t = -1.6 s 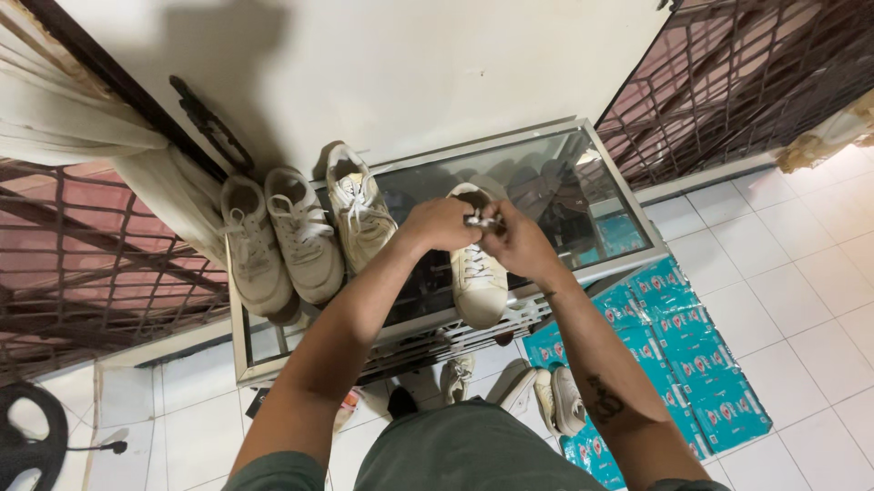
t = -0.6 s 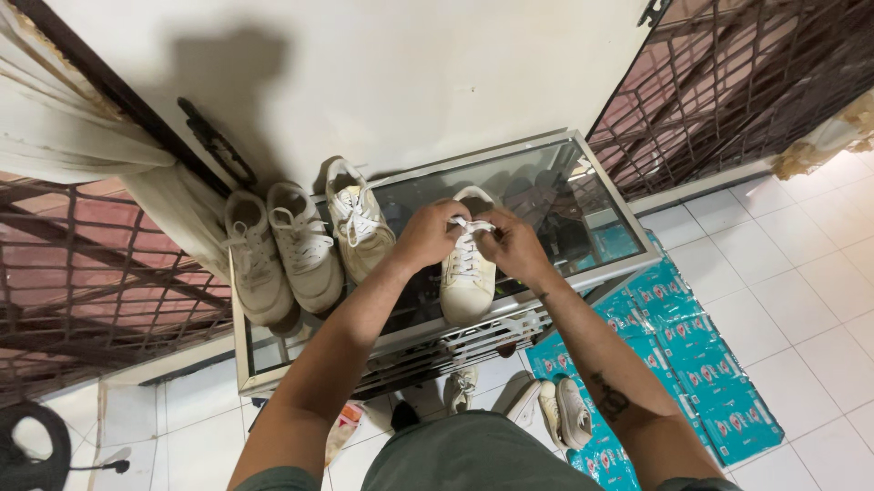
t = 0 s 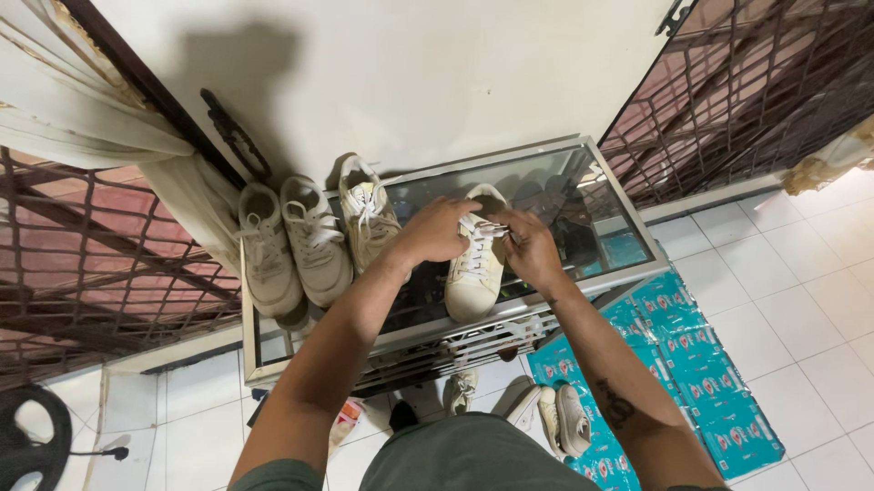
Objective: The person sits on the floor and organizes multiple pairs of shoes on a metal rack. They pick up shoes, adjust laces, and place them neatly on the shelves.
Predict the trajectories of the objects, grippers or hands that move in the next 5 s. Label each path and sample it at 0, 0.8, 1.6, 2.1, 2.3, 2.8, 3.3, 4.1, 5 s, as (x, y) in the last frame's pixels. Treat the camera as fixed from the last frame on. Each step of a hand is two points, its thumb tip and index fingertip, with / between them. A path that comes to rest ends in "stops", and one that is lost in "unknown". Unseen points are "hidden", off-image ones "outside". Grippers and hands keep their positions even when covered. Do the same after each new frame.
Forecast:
cream low-top sneaker: (477, 261) (472, 267) (416, 221) (417, 217) (416, 215) (418, 213) (417, 214) (405, 218) (405, 218)
left hand: (463, 241)/(478, 205) (465, 229)/(467, 219) (337, 278)/(289, 248) (327, 298)/(266, 270) (324, 299)/(262, 268) (299, 301)/(258, 275) (299, 316)/(245, 283) (314, 328)/(274, 290) (444, 344)/(452, 318)
right hand: (505, 237)/(491, 216) (484, 233)/(497, 213) (421, 283)/(437, 244) (415, 279)/(433, 243) (415, 279)/(435, 242) (389, 292)/(419, 248) (385, 310)/(415, 249) (344, 310)/(354, 260) (517, 312)/(536, 296)

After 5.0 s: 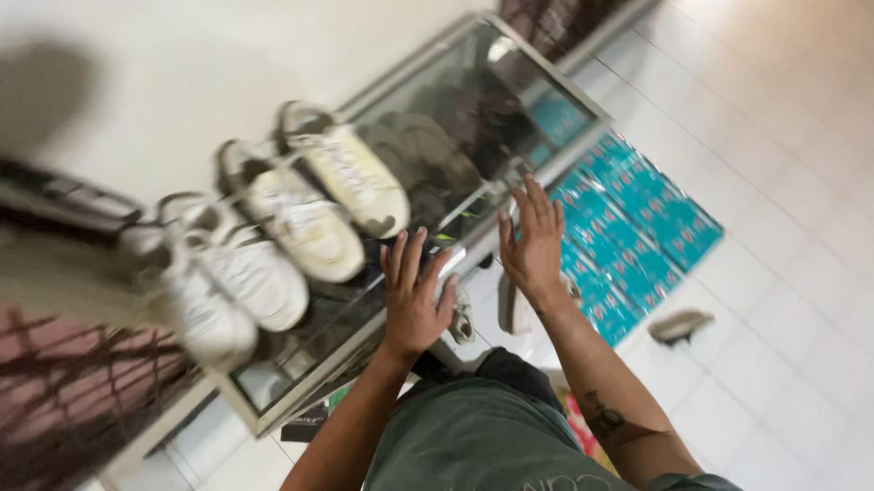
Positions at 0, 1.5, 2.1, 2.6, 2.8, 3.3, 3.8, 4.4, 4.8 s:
chunky off-white sneaker: (460, 318) (460, 318) (455, 316) (454, 322) (472, 323) (496, 308) (498, 317) (478, 323) (475, 318)
white perforated sneaker: (516, 303) (516, 303) (512, 308) (497, 305) (501, 292) (531, 292) (526, 302) (503, 313) (498, 308)
left hand: (452, 280)/(447, 252) (508, 310)/(501, 314) (477, 334)/(467, 329) (471, 330)/(468, 326) (477, 331)/(479, 326) (496, 332)/(503, 328) (505, 326)/(504, 317) (502, 323)/(495, 326) (491, 319)/(485, 322)
right hand: (502, 216)/(513, 191) (569, 287)/(571, 288) (511, 327)/(519, 322) (497, 320)/(502, 318) (507, 315)/(511, 310) (534, 325)/(541, 321) (531, 333)/(537, 328) (512, 346)/(515, 340) (539, 323)/(542, 310)

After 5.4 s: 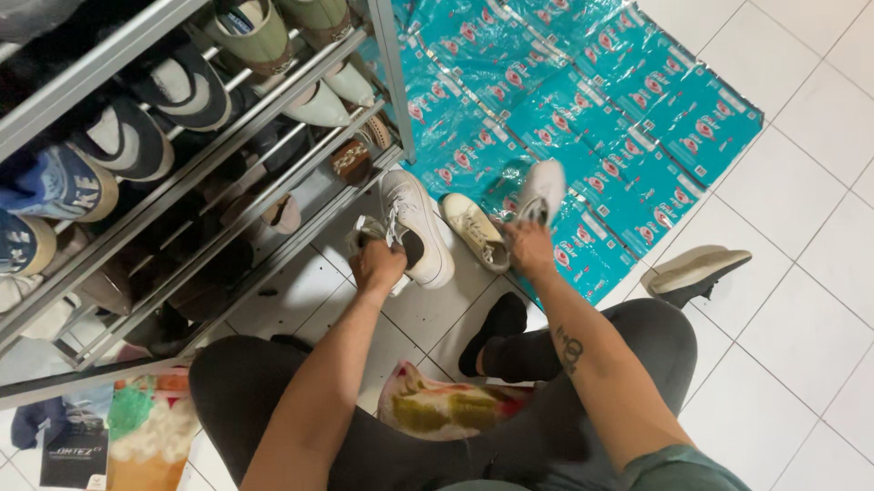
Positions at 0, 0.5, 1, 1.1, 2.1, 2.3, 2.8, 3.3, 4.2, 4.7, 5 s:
chunky off-white sneaker: (369, 240) (369, 239) (380, 242) (387, 239) hidden hidden hidden hidden hidden hidden hidden
white perforated sneaker: (417, 226) (415, 231) (429, 238) (437, 236) hidden hidden hidden hidden hidden hidden hidden
cream low-top sneaker: (475, 232) (475, 232) (475, 235) (476, 229) outside hidden hidden hidden hidden hidden hidden
white perforated sneaker: (539, 195) (517, 223) (525, 228) (521, 225) (763, 3) hidden hidden hidden hidden outside outside
left hand: (397, 247)/(392, 252) (396, 250)/(392, 256) (412, 252)/(406, 260) (419, 251)/(412, 258) unknown
right hand: (513, 246)/(504, 227) (505, 273)/(494, 262) (492, 276)/(493, 267) (490, 271)/(493, 260) outside unknown

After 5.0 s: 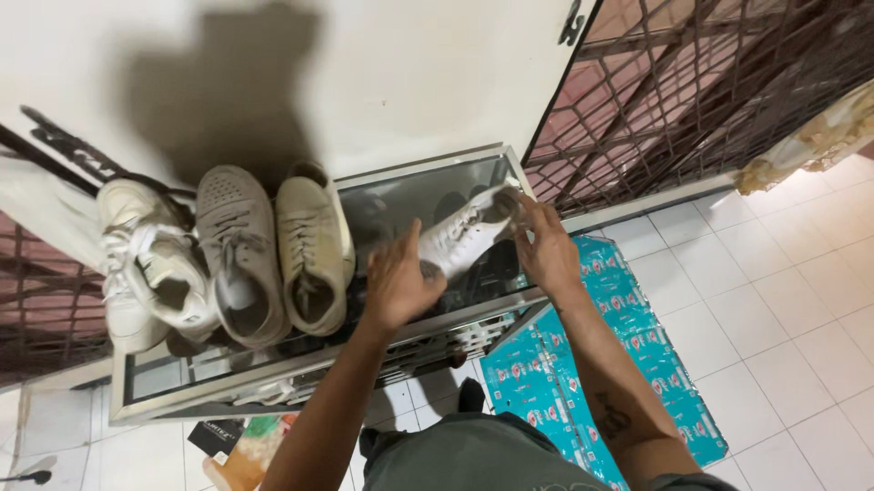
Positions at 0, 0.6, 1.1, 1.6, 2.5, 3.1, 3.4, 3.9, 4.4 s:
white perforated sneaker: (467, 235) (480, 252) (481, 249) (478, 253) (473, 257) (475, 247) (479, 247) (475, 255) (473, 247)
left hand: (440, 277)/(413, 221) (496, 213)/(484, 208) (496, 207)/(489, 210) (495, 208)/(497, 206) (474, 223)/(480, 196) (473, 204)/(465, 185) (468, 204)/(468, 190) (475, 211)/(473, 190) (471, 221)/(473, 196)
right hand: (513, 230)/(518, 197) (496, 232)/(499, 206) (501, 225)/(511, 200) (510, 223)/(497, 203) (491, 232)/(484, 223) (492, 215)/(489, 212) (514, 217)/(510, 209) (490, 220)/(481, 201) (489, 220)/(484, 211)

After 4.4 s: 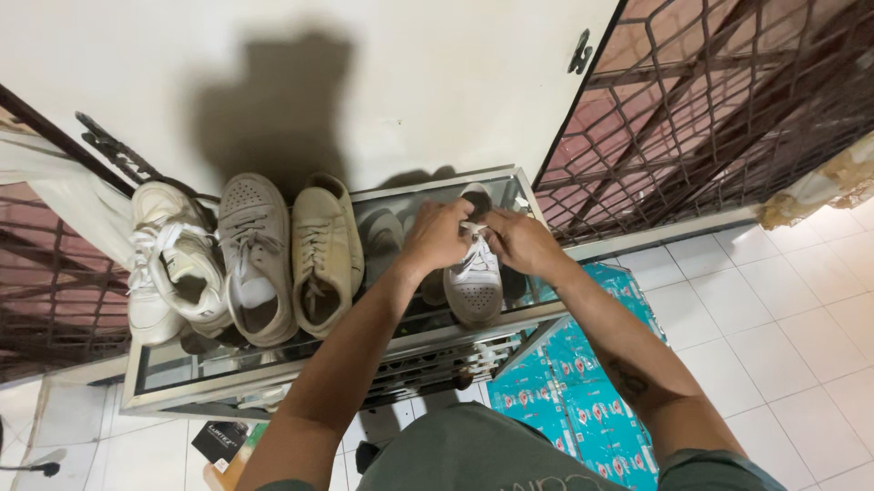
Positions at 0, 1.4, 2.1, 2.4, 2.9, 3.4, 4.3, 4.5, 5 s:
white perforated sneaker: (255, 258) (255, 258) (255, 258) (255, 258) (255, 258) (220, 252) (235, 217) (254, 208) (355, 188)
white perforated sneaker: (472, 262) (473, 258) (468, 232) (471, 215) (450, 210) stops
left hand: (468, 236)/(471, 211) (466, 233)/(464, 213) (461, 209)/(459, 204) (463, 229)/(454, 206) (327, 299)/(322, 284) (211, 303)/(181, 278) (232, 267)/(206, 246) (255, 257)/(227, 243) (366, 250)/(342, 228)
right hand: (486, 235)/(481, 226) (483, 220)/(478, 222) (463, 284)/(498, 220) (461, 267)/(497, 215) (397, 266)/(426, 208) (249, 304)/(250, 237) (283, 276)/(270, 226) (294, 276)/(296, 217) (409, 235)/(401, 205)

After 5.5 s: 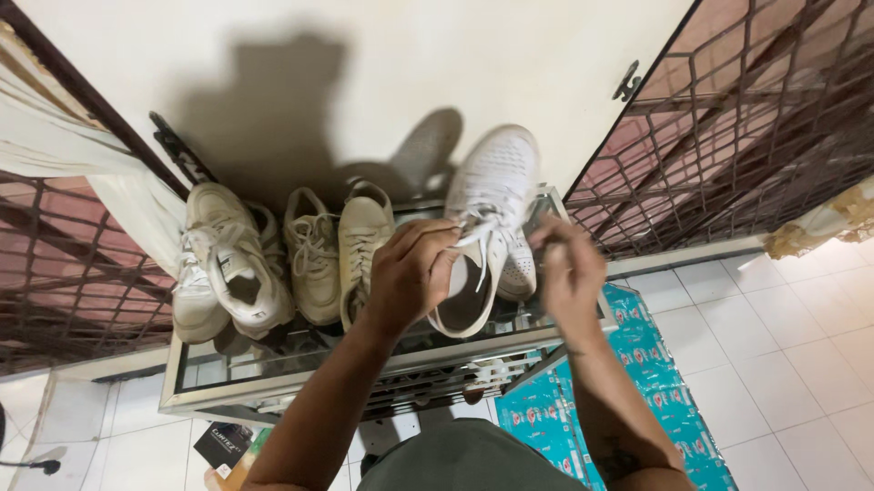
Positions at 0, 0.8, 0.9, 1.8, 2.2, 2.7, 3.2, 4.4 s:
white perforated sneaker: (482, 225) (591, 227) (592, 217) (556, 221) (555, 223) (557, 217) (549, 221) (549, 221)
cream low-top sneaker: (363, 252) (363, 252) (363, 252) (363, 252) (363, 252) (363, 252) (357, 269) (470, 251)
white perforated sneaker: (518, 266) (506, 240) (507, 235) (509, 229) (511, 229) (508, 230) (508, 230) hidden
left hand: (459, 249)/(454, 239) (487, 233)/(488, 216) (493, 244)/(485, 217) (530, 282)/(492, 228) (528, 280)/(496, 223) (510, 295)/(479, 241) (348, 300)/(333, 276) (403, 270)/(403, 248)
right hand: (547, 238)/(541, 213) (666, 243)/(650, 247) (659, 247)/(653, 249) (580, 265)/(593, 269) (570, 268)/(592, 275) (577, 259)/(604, 259) (393, 291)/(410, 256) (519, 254)/(523, 218)

